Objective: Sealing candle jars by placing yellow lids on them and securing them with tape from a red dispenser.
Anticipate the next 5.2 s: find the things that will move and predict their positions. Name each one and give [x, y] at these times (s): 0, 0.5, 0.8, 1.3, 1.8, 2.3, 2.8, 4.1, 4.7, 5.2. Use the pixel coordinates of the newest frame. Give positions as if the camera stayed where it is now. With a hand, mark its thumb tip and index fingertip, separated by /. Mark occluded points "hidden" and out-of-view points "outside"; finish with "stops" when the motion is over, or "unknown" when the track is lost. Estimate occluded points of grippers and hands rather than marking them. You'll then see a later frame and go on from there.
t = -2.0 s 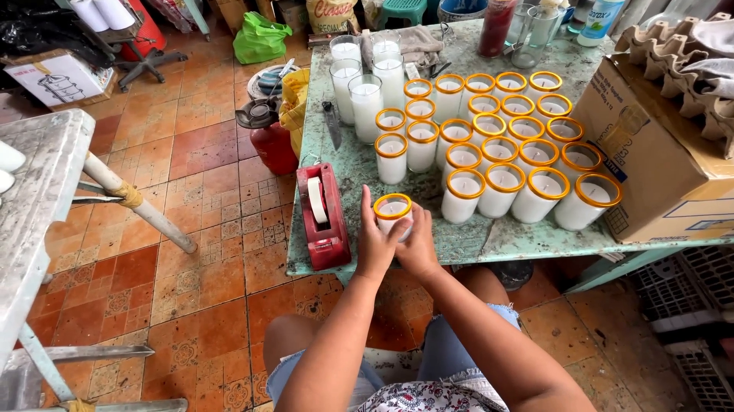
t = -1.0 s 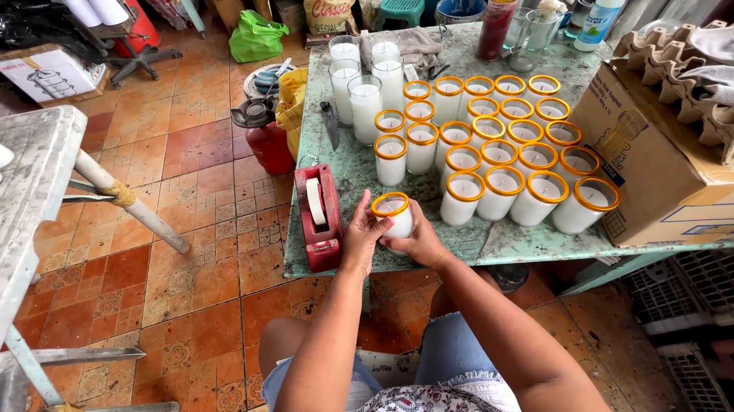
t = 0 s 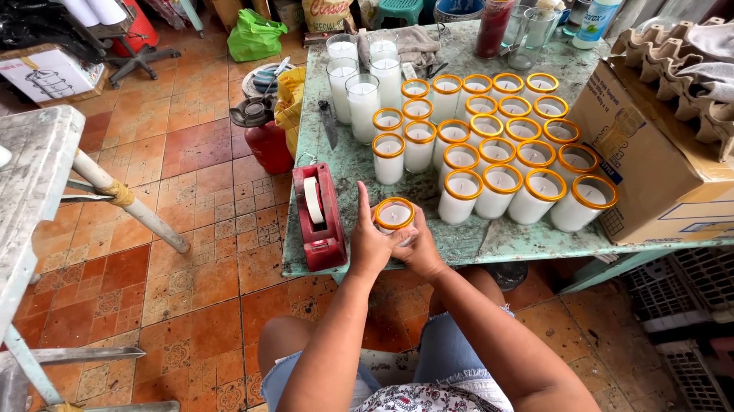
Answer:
white candle jar with yellow lid: [393, 219] [403, 223] [405, 224] [401, 232] [464, 69] [450, 99] [446, 122] stops
white candle jar with yellow lid: [450, 141] [450, 141] [450, 141] [450, 141] [450, 141] [450, 141] [450, 141] [448, 102] [404, 239] [403, 238]
left hand: [415, 232]/[355, 183] [404, 238]/[366, 188] [406, 243]/[373, 192] [380, 230]/[374, 205] [386, 232]/[375, 209] [384, 234]/[371, 211] [382, 237]/[369, 211] [380, 237]/[368, 209] [423, 262]/[395, 217] [418, 255]/[378, 208]
right hand: [376, 246]/[398, 200] [381, 253]/[400, 206] [392, 264]/[419, 191] [404, 245]/[388, 194] [453, 80]/[473, 23] [436, 100]/[457, 58] [426, 119]/[447, 78] [436, 111]/[441, 38] [410, 249]/[392, 217] [404, 277]/[386, 216]

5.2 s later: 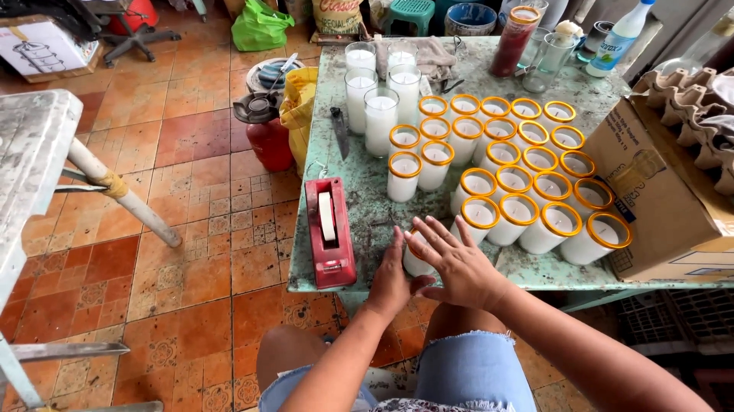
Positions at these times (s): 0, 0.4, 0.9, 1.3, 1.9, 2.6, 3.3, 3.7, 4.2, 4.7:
left hand: [435, 277]/[396, 225] [315, 239]/[313, 236] [331, 247]/[325, 249] [336, 274]/[332, 292] [338, 272]/[342, 280] [413, 279]/[399, 277] [423, 262]/[409, 263] [423, 263]/[404, 259] [414, 256]/[403, 255] [443, 269]/[400, 211]
right hand: [418, 299]/[406, 235] [382, 313]/[375, 280] [345, 269]/[349, 259] [345, 272]/[350, 259] [358, 268]/[350, 256] [429, 286]/[415, 238] [417, 279]/[409, 237] [420, 272]/[410, 238] stops

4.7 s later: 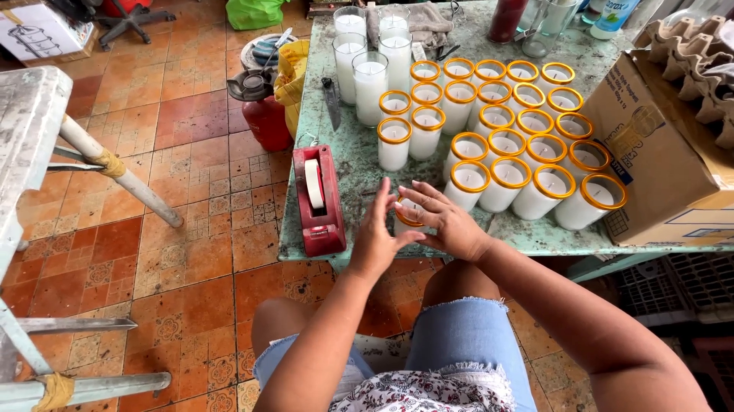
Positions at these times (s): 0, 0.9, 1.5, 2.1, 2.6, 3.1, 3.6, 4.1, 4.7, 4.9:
left hand: [426, 235]/[383, 177] [411, 237]/[391, 187] [408, 222]/[406, 193] [435, 233]/[391, 181] [422, 243]/[380, 178] [393, 221]/[378, 195] [370, 216]/[370, 187] [283, 215]/[284, 213] [312, 223]/[310, 233] [314, 247]/[318, 260]
right hand: [404, 238]/[395, 209] [413, 244]/[404, 202] [418, 231]/[423, 185] [395, 242]/[419, 198] [399, 251]/[414, 200] [393, 248]/[427, 200] [407, 251]/[430, 197] [390, 245]/[453, 207] [328, 244]/[332, 233] [328, 243]/[334, 237]

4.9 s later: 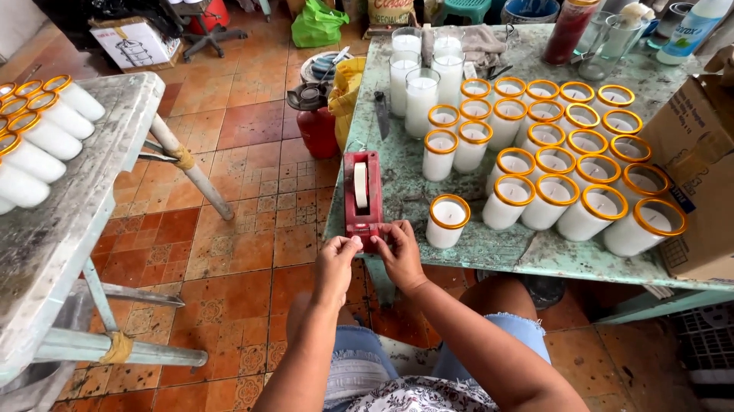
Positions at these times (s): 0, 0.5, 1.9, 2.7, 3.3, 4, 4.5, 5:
left hand: [360, 237]/[362, 250] [362, 239]/[367, 247] [442, 229]/[427, 227] [440, 226]/[426, 223] [461, 241]/[424, 185] [462, 241]/[420, 179] [445, 240]/[417, 180] [450, 244]/[424, 176]
right hand: [372, 236]/[377, 232] [373, 237]/[375, 225] [437, 243]/[428, 204] [437, 242]/[429, 210] [434, 242]/[479, 200] [432, 246]/[454, 204] stops

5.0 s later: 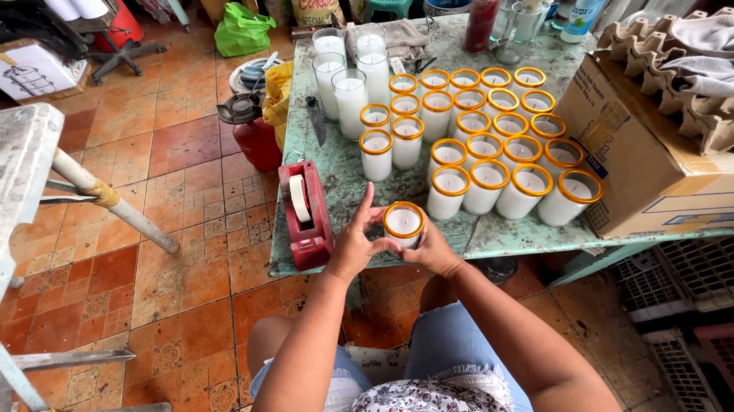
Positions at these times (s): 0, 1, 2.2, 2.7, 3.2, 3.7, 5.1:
left hand: [400, 248]/[363, 184] [421, 239]/[363, 191] [424, 238]/[371, 192] [418, 239]/[380, 215] [399, 254]/[381, 231] [435, 243]/[377, 197] [405, 251]/[367, 194]

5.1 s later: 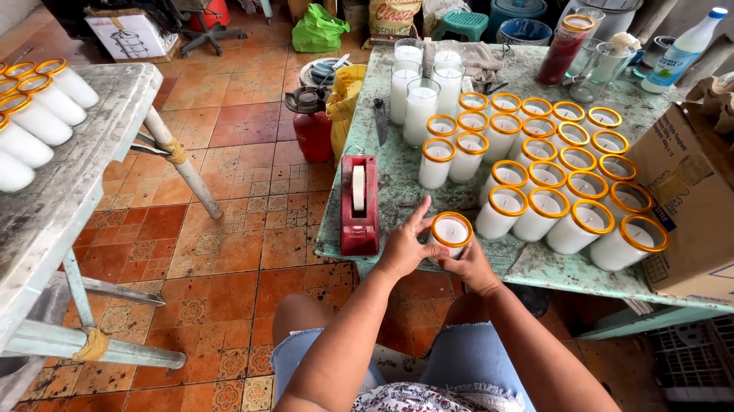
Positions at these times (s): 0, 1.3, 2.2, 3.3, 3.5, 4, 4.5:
white candle jar with yellow lid: [450, 235] [446, 231] [521, 110] [508, 146] stops
left hand: [450, 255]/[422, 194] [460, 256]/[456, 191] [530, 111]/[538, 64] [522, 151]/[521, 109] [535, 149]/[520, 105] [532, 125]/[522, 92] [531, 94]/[516, 72]
right hand: [428, 262]/[444, 218] [431, 256]/[461, 205] [448, 240]/[471, 205] [457, 236]/[472, 204] [456, 238]/[473, 204] [455, 236]/[469, 208] [478, 230]/[465, 210]

